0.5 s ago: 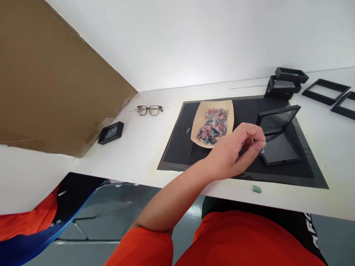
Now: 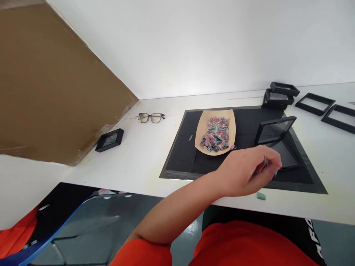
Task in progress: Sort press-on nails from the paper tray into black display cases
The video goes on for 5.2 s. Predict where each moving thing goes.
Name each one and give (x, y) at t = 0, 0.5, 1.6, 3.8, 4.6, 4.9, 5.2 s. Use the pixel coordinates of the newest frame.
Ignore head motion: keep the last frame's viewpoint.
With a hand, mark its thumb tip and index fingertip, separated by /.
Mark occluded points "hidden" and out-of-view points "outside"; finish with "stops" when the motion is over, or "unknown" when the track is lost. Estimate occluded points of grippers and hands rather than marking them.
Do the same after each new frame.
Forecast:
blue translucent press-on nail: (276, 174) (284, 176) (287, 187) (292, 144) (277, 150) stops
left hand: (279, 169)/(276, 170) (296, 180)/(278, 166) (320, 198)/(278, 169) unknown

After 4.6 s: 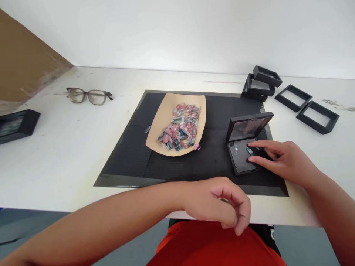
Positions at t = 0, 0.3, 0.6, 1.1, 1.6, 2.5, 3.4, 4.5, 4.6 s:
blue translucent press-on nail: (249, 150) (250, 150) (249, 150) (248, 151) (248, 148) (247, 149) (247, 148) (247, 142) (246, 141)
left hand: (226, 226)/(234, 233) (231, 229)/(242, 232) (231, 223)/(245, 224) (237, 225)/(245, 224) (238, 229)/(246, 227) (240, 233)/(246, 227) (239, 234)/(247, 230) (237, 253)/(218, 244) (233, 237)/(220, 252)
right hand: (249, 158)/(247, 149) (252, 155)/(249, 149) (252, 156)/(247, 147) (250, 156)/(245, 150) (249, 153)/(247, 146) (248, 153)/(252, 154) (249, 155)/(249, 157) (249, 155)/(246, 145) (249, 155)/(246, 146)

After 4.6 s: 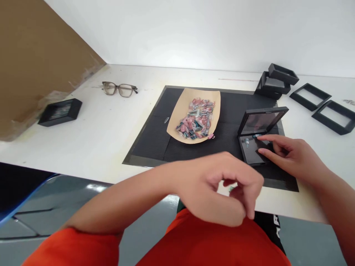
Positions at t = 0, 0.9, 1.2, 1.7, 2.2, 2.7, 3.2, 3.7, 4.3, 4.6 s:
left hand: (243, 207)/(233, 215) (194, 129)/(206, 101) (192, 127)/(207, 106) (190, 123)/(206, 105) (193, 122)/(203, 111) (194, 123)/(203, 110) (195, 121)/(205, 112) (194, 123)/(202, 115) (195, 118)/(206, 112) (193, 114)/(201, 109)

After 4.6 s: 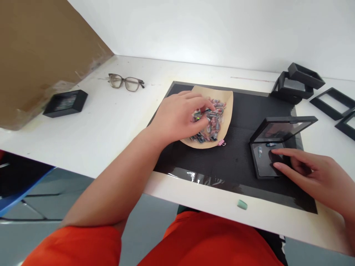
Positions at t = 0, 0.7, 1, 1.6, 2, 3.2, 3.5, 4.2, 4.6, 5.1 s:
dark press-on nail with silver decoration: hidden hidden hidden (217, 112) (218, 110) (226, 142) (234, 140) (282, 189) (297, 200) (284, 183)
left hand: (204, 116)/(212, 111) (210, 118)/(210, 118) (214, 117)/(208, 119) (217, 115)/(207, 119) (222, 112)/(209, 117) (236, 135)/(210, 137) (245, 135)/(223, 141) (302, 185)/(272, 180) (353, 209)/(276, 187) (312, 196)/(272, 177)
right hand: (275, 165)/(270, 156) (275, 166)/(270, 156) (276, 166)/(270, 156) (278, 165)/(273, 152) (276, 159)/(273, 145) (275, 161)/(271, 148) (275, 159)/(271, 148) (282, 160)/(275, 150) (279, 163)/(269, 151) (279, 180)/(271, 161)

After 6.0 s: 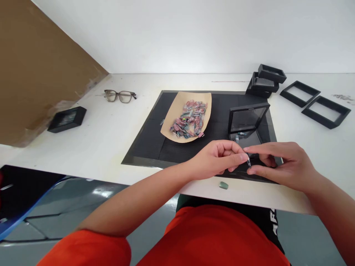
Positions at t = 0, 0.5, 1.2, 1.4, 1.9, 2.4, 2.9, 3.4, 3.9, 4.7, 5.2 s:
dark press-on nail with silver decoration: (248, 162) (249, 161) (257, 143) (252, 144) (251, 143) (254, 138) (251, 140) (246, 143) (253, 137) (252, 140) (248, 142)
left hand: (269, 166)/(241, 162) (272, 168)/(243, 162) (260, 163)/(247, 170) (264, 166)/(247, 172) (253, 185)/(250, 187) (237, 155)/(240, 154) (233, 146)/(242, 140) (233, 150)/(243, 140) (240, 156)/(242, 142) (238, 158)/(238, 151) (243, 165)/(239, 153)
right hand: (246, 170)/(241, 154) (246, 170)/(239, 154) (252, 149)/(251, 141) (250, 150)/(250, 143) (248, 149)/(249, 142) (251, 144)/(251, 138) (249, 145)/(249, 137) (245, 148)/(244, 141) (250, 142)/(251, 135) (251, 143)/(253, 137) (253, 145)/(252, 143)

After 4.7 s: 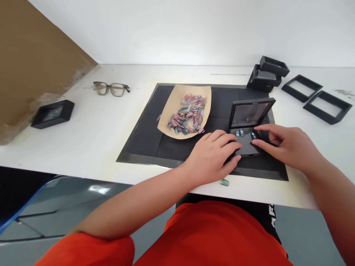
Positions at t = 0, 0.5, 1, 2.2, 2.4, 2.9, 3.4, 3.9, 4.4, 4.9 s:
dark press-on nail with silver decoration: (254, 136) (249, 138) (248, 138) (248, 139) (247, 135) (249, 132) (246, 133) stops
left hand: (239, 155)/(239, 147) (244, 162)/(240, 150) (251, 169)/(240, 151) (247, 169)/(240, 151) (246, 169)/(240, 152) (244, 169)/(241, 152) (244, 168)/(241, 152) (241, 161)/(240, 151) (196, 126)/(198, 119) (187, 128)/(193, 123)
right hand: (252, 140)/(254, 133) (254, 142)/(253, 139) (255, 144)/(253, 145) (255, 145)/(248, 143) (254, 144)/(247, 142) (256, 137)/(252, 134) (255, 140)/(251, 139) (249, 146)/(247, 139) (251, 141)/(249, 138) (251, 141)/(251, 138)

